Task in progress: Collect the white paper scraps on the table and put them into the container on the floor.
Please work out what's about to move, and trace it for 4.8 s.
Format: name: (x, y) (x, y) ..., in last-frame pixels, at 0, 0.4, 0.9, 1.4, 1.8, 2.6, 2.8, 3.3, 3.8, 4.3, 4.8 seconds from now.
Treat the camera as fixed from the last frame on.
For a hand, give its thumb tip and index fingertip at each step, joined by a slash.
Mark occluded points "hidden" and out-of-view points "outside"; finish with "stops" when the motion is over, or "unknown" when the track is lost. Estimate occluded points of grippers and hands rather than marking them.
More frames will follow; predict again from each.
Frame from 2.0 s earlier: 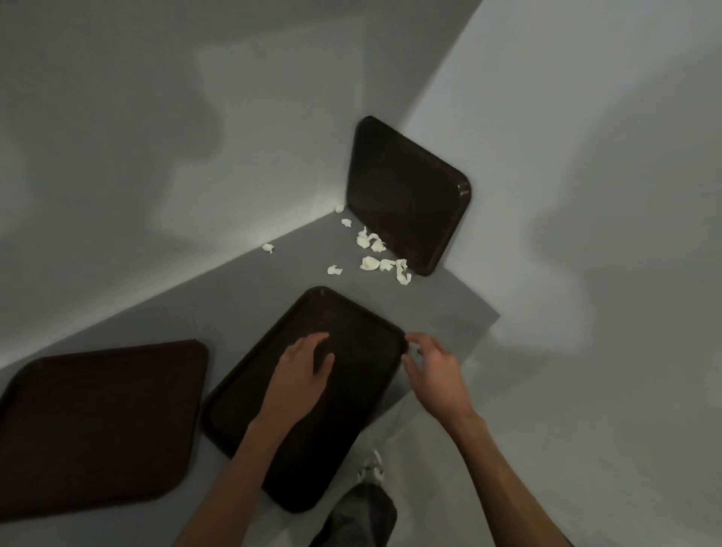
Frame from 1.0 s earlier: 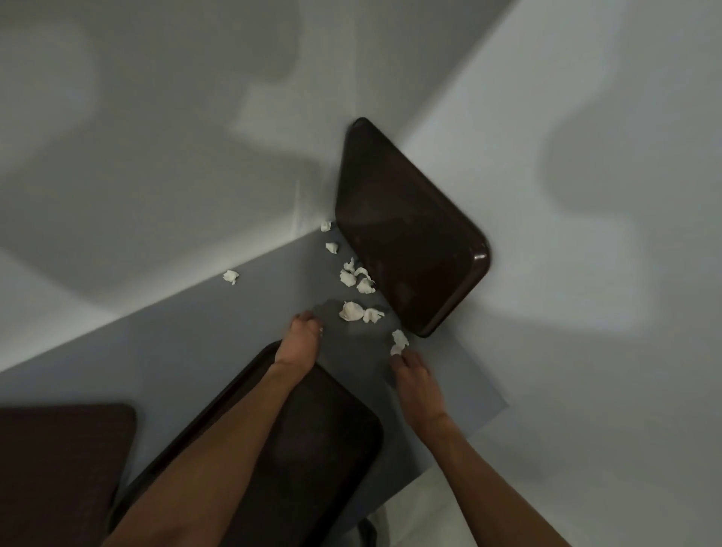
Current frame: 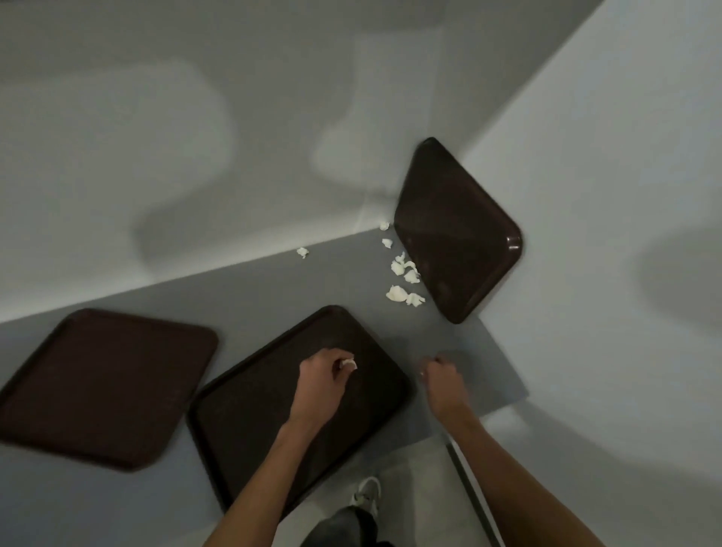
white paper scrap: (347, 363) (227, 470) outside outside outside outside outside hidden hidden hidden hidden
white paper scrap: (423, 373) (344, 402) outside outside outside outside outside outside hidden hidden hidden
left hand: (351, 367)/(352, 357) (227, 470)/(232, 461) outside outside outside outside outside outside outside unknown
right hand: (428, 374)/(425, 371) (335, 416)/(332, 414) outside outside outside outside outside outside outside outside outside

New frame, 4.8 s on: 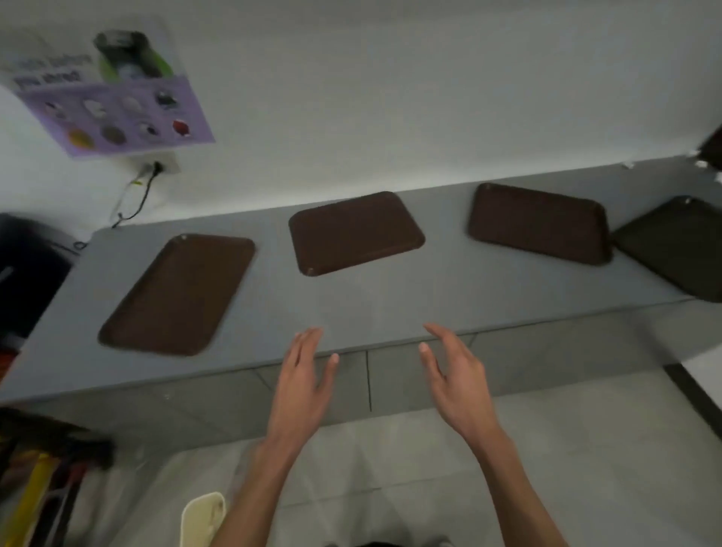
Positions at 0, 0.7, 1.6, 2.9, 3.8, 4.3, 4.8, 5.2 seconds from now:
white paper scrap: hidden outside outside outside outside outside (628, 420) (463, 521)
white paper scrap: hidden outside outside hidden outside outside (641, 375) (474, 444)
left hand: (333, 357)/(320, 333) (602, 296)/(585, 275) outside outside outside outside (638, 415)/(630, 411) (470, 518)/(464, 516)
right hand: (425, 347)/(426, 329) outside outside outside outside outside (648, 383)/(643, 374) (481, 449)/(473, 444)

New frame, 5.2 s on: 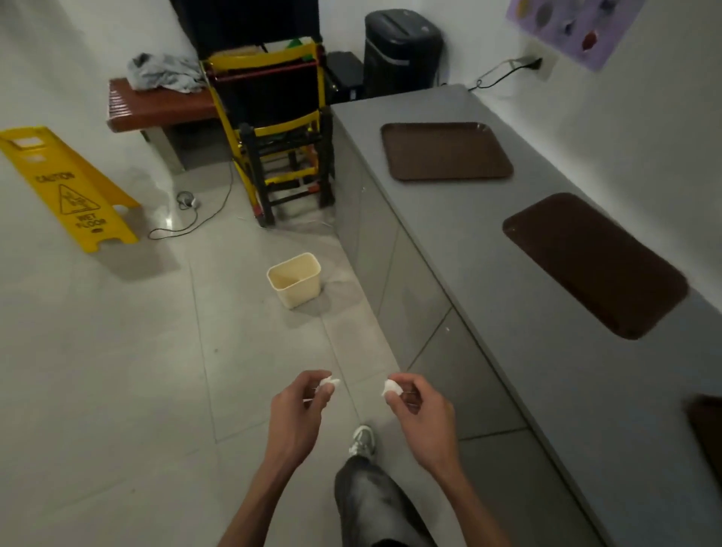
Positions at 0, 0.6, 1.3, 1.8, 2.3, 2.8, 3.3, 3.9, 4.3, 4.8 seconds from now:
white paper scrap: (328, 383) (260, 208) (272, 233) hidden hidden hidden hidden hidden hidden hidden
white paper scrap: (391, 388) (293, 215) (291, 232) hidden hidden hidden hidden hidden hidden hidden
left hand: (331, 386)/(332, 381) (273, 244)/(271, 248) (280, 254)/(279, 256) (285, 253)/(282, 247) (313, 229)/(313, 215) (447, 324)/(456, 293) outside outside outside outside
right hand: (390, 397)/(391, 385) (304, 242)/(304, 241) (297, 247)/(299, 246) (302, 251)/(308, 247) (339, 230)/(351, 221) (520, 386)/(554, 375) outside unknown

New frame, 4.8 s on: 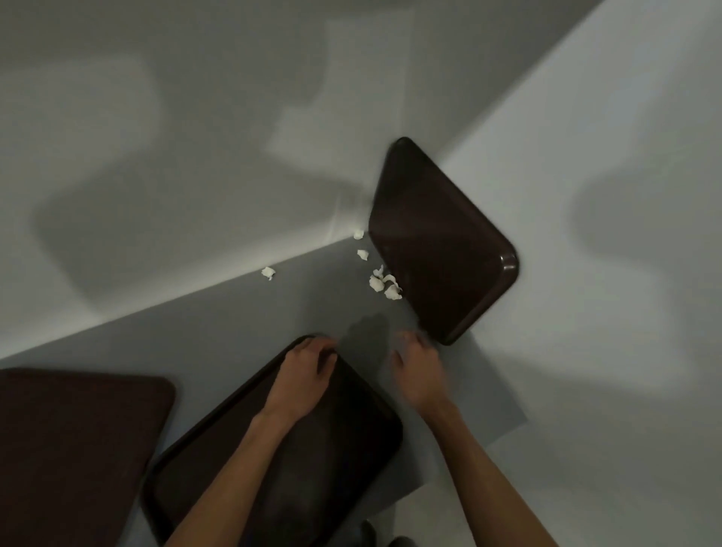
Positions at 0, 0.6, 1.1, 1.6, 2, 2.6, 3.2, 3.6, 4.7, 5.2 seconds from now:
white paper scrap: (376, 283) (376, 283) (371, 284) (301, 342) outside outside hidden hidden hidden hidden
white paper scrap: (393, 293) (384, 315) (394, 347) (363, 343) (158, 484) outside outside outside hidden hidden
left hand: (331, 358)/(338, 346) (365, 299)/(365, 293) (375, 293)/(374, 291) (317, 342)/(311, 338) outside unknown
right hand: (392, 353)/(396, 338) (390, 317)/(383, 318) (403, 375)/(396, 359) (363, 345)/(358, 343) (148, 505)/(141, 492) outside unknown

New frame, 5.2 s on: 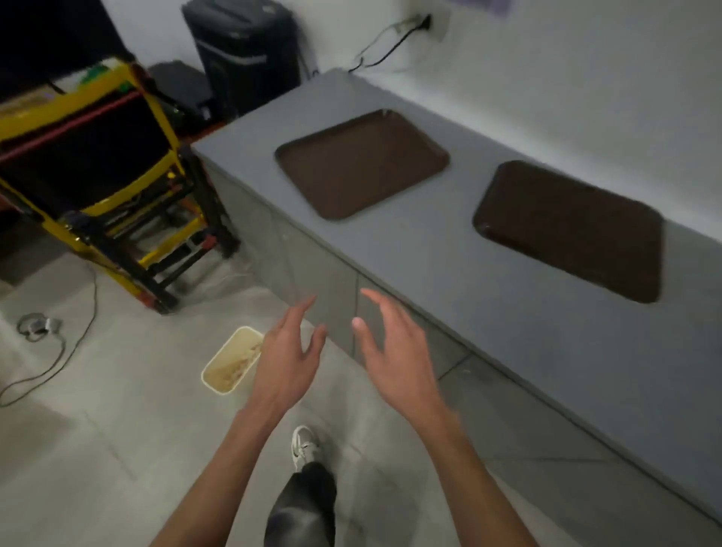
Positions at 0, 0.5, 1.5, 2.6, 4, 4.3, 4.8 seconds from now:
twisted white paper strip: outside outside outside outside outside outside (362, 439)
white paper scrap: outside outside outside outside outside (682, 541) (259, 454)
left hand: (325, 326)/(316, 298) outside outside outside outside outside (260, 461)/(262, 451)
right hand: (358, 318)/(363, 290) outside outside outside outside outside (361, 450)/(363, 439)

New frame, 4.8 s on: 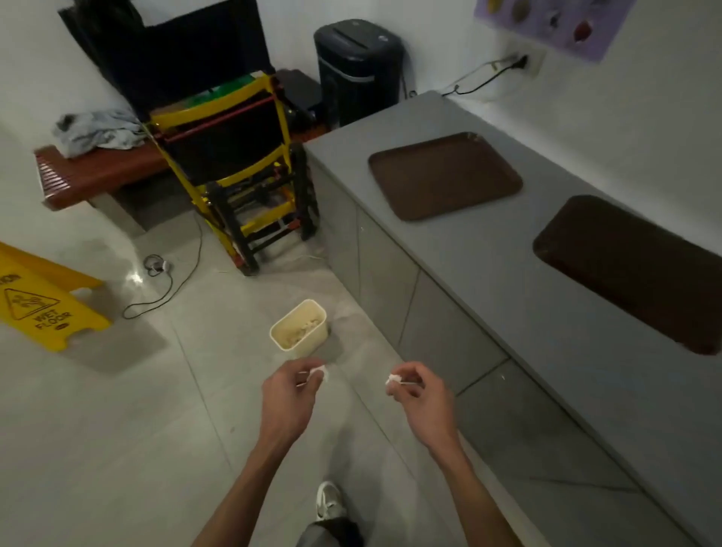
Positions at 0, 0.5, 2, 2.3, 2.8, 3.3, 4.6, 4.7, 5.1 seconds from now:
twisted white paper strip: (394, 380) (293, 277) hidden hidden hidden hidden hidden hidden hidden
white paper scrap: (319, 372) (248, 281) hidden hidden hidden hidden hidden hidden hidden
left hand: (322, 372)/(324, 366) (265, 305)/(265, 302) (300, 251)/(302, 232) (381, 284)/(391, 256) (707, 511)/outside outside outside outside outside
right hand: (392, 387)/(395, 379) (304, 297)/(308, 293) (342, 245)/(359, 236) (470, 311)/(495, 302) outside outside outside outside outside

